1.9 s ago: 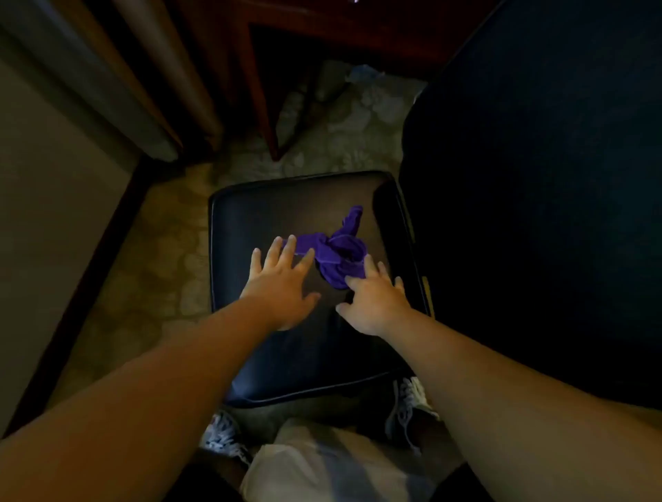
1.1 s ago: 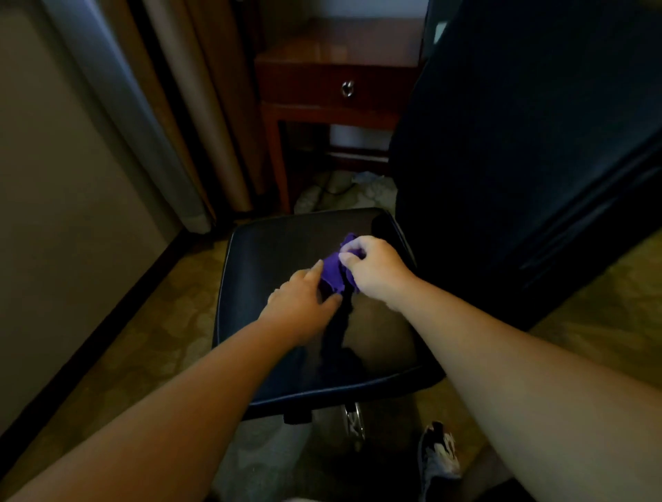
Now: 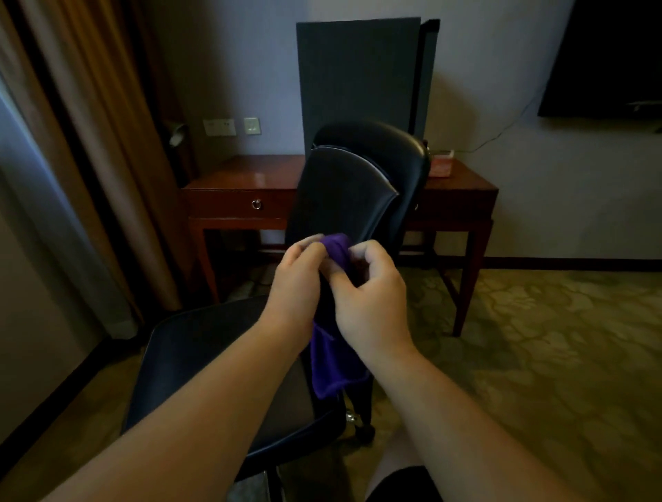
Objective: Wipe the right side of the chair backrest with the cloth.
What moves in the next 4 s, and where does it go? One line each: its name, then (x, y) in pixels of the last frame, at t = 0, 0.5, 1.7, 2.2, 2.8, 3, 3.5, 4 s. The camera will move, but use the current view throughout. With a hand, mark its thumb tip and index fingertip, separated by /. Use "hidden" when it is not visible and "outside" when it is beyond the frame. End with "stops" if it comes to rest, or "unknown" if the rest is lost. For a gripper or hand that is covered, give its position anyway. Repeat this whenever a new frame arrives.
purple cloth: (329, 336) (362, 299) (311, 375) (293, 388) (282, 408) (285, 393) (278, 420) (285, 405)
black leather swivel chair: (302, 378) (302, 378) (236, 327) (201, 347) (160, 386) (152, 374) (149, 394) (157, 380)
left hand: (331, 252)/(335, 241) (358, 235)/(350, 224) (354, 282)/(352, 266) (333, 274)/(326, 268) (306, 306)/(305, 301) (321, 295)/(308, 284) (306, 339)/(297, 326) (320, 293)/(310, 277)
right hand: (329, 259)/(336, 260) (390, 238)/(377, 232) (360, 222)/(377, 269) (347, 239)/(366, 294) (334, 246)/(356, 305) (334, 248)/(353, 307) (338, 250)/(353, 304) (322, 254)/(346, 320)

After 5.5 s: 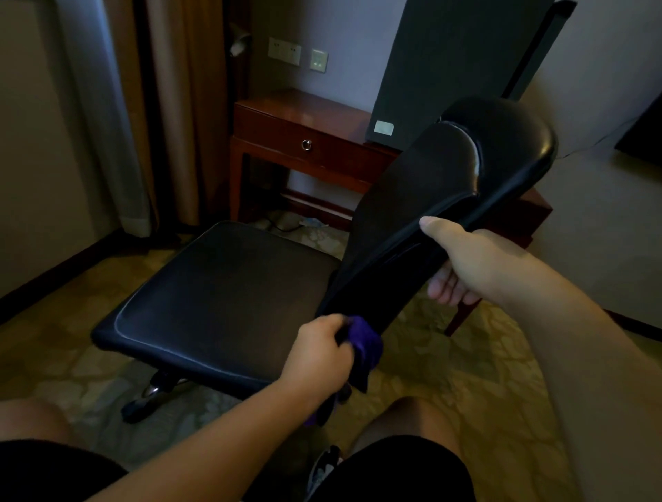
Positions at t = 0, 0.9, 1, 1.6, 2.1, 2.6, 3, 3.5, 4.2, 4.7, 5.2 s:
purple cloth: (362, 344) (348, 343) (340, 341) (409, 249) (316, 344) (324, 343) (353, 278) (372, 260) (291, 344) (303, 358) (290, 351)
black leather swivel chair: (310, 298) (309, 303) (307, 303) (305, 298) (307, 302) (286, 281) (283, 287) (286, 286) (300, 304) (300, 299) (297, 307)
left hand: (350, 338)/(359, 314) (353, 334)/(354, 334) (349, 336)/(350, 338) (420, 254)/(416, 231) (328, 351)/(328, 337) (388, 239)/(384, 227) (365, 280)/(365, 261) (383, 265)/(383, 240) (294, 348)/(302, 358) (297, 330)/(308, 332) (300, 358)/(305, 356)
right hand: (420, 215)/(426, 292) (423, 221)/(424, 292) (422, 221)/(424, 294) (418, 209)/(422, 281) (372, 273)/(390, 301) (372, 284)/(378, 316) (373, 285)/(381, 321) (374, 297)/(377, 324) (366, 285)/(376, 320) (365, 285)/(375, 317) (361, 286)/(370, 327)

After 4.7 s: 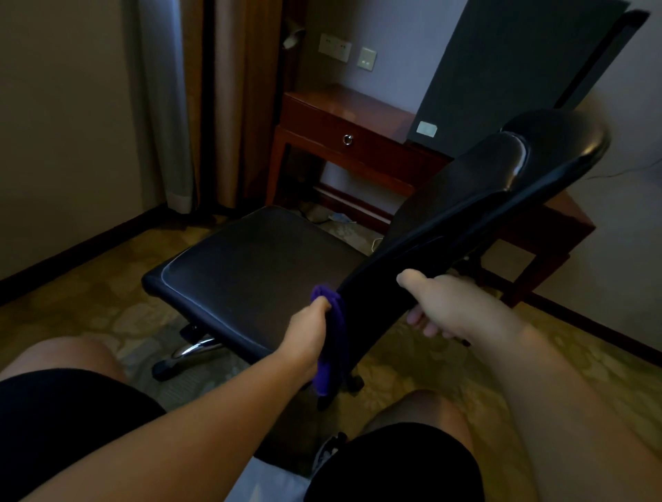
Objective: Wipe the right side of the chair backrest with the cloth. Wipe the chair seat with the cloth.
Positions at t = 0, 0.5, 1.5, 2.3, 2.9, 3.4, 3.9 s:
purple cloth: (332, 333) (319, 326) (321, 355) (340, 303) (354, 326) (350, 333) (338, 324)
black leather swivel chair: (333, 279) (330, 286) (325, 295) (337, 277) (353, 297) (341, 286) (341, 286)
left hand: (329, 306)/(339, 310) (329, 333)/(333, 333) (340, 378)/(329, 372) (356, 318)/(356, 303) (355, 344)/(366, 331) (340, 337)/(351, 323) (309, 319)/(304, 290)
right hand: (403, 267)/(407, 301) (399, 268)/(402, 308) (395, 271)/(398, 311) (405, 270)/(403, 300) (457, 258)/(452, 294) (344, 334)/(366, 330) (328, 329)/(355, 320)

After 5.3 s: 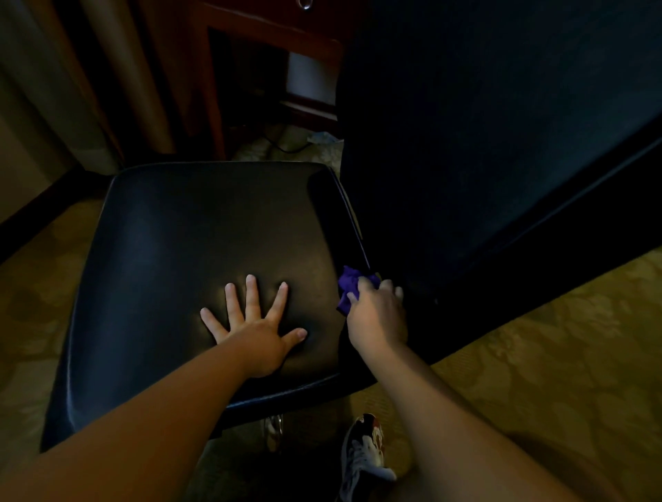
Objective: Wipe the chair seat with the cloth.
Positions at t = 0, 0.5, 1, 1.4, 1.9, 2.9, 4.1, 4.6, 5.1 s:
purple cloth: (352, 285) (343, 220) (353, 283) (344, 247) (335, 208) (363, 290) (341, 222) (345, 238) (349, 243)
black leather swivel chair: (341, 257) (341, 257) (341, 257) (341, 257) (341, 257) (341, 257) (327, 237) (319, 233) (332, 252)
left hand: (307, 330)/(285, 281) (305, 328)/(286, 281) (309, 327)/(286, 281) (308, 328)/(288, 281) (310, 322)/(288, 279) (317, 322)/(291, 278) (327, 309)/(297, 273) stops
right hand: (353, 292)/(363, 278) (344, 237)/(354, 222) (369, 289)/(375, 288) (363, 256)/(366, 253) (337, 215)/(347, 207) (374, 287)/(379, 292) (341, 235)/(337, 222) (332, 213)/(332, 207) (337, 213)/(341, 216)

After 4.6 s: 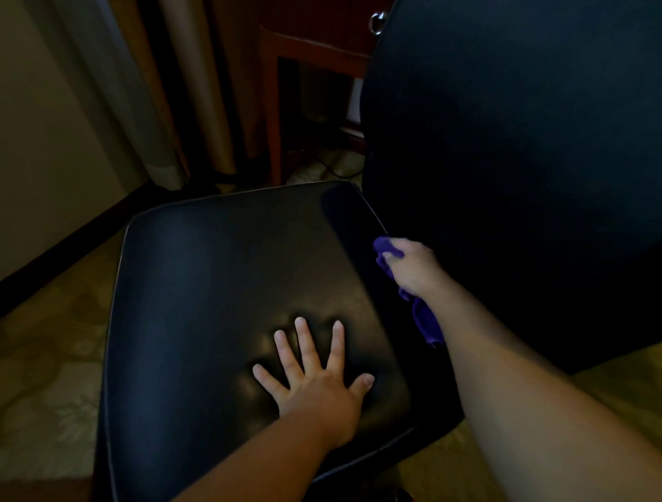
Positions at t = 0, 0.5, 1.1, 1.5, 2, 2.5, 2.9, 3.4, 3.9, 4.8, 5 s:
purple cloth: (398, 282) (402, 288) (406, 321) (413, 373) (411, 359) (382, 324) (404, 328) (406, 324) (409, 323) (403, 380) (385, 371)
black leather swivel chair: (370, 279) (384, 304) stops
left hand: (368, 370)/(338, 321) (365, 373)/(336, 321) (356, 382)/(330, 324) (342, 390)/(323, 328) (341, 396)/(321, 331) (341, 395)/(321, 330) (342, 394)/(322, 329) (342, 395)/(323, 331) (354, 388)/(327, 327) (293, 433)/(289, 336) (293, 435)/(288, 337)
right hand: (385, 252)/(386, 245) (392, 253)/(395, 255) (399, 291)/(406, 288) (398, 319)/(414, 300) (405, 368)/(434, 336) (375, 347)/(395, 307) (413, 354)/(428, 322) (414, 351)/(429, 332) (405, 331)/(427, 299) (395, 423)/(431, 333) (370, 393)/(384, 364)

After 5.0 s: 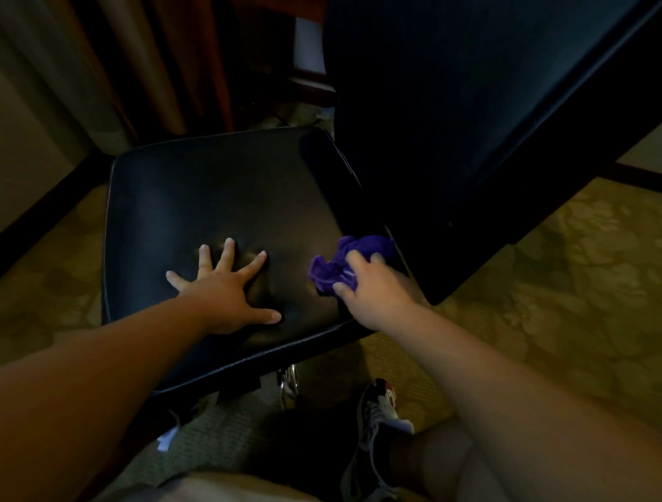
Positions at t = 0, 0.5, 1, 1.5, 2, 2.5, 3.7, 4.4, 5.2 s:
purple cloth: (346, 263) (370, 282) (379, 255) (310, 307) (392, 263) (337, 314) (367, 255) (300, 353) (303, 337)
black leather swivel chair: (339, 207) (336, 213) (335, 206) (343, 206) (349, 202) (337, 211) (325, 204) (326, 198) (321, 199)
left hand: (281, 317)/(265, 251) (283, 317)/(264, 252) (285, 317)/(264, 252) (293, 315)/(267, 250) (310, 311)/(275, 250) (323, 303)/(284, 248) (311, 323)/(287, 260) (306, 323)/(283, 259) (295, 326)/(281, 259)
right hand: (336, 280)/(345, 259) (361, 296)/(380, 277) (383, 261)/(394, 249) (317, 319)/(326, 304) (389, 277)/(397, 268) (344, 329)/(345, 303) (369, 262)/(373, 251) (307, 366)/(306, 340) (301, 357)/(313, 333)

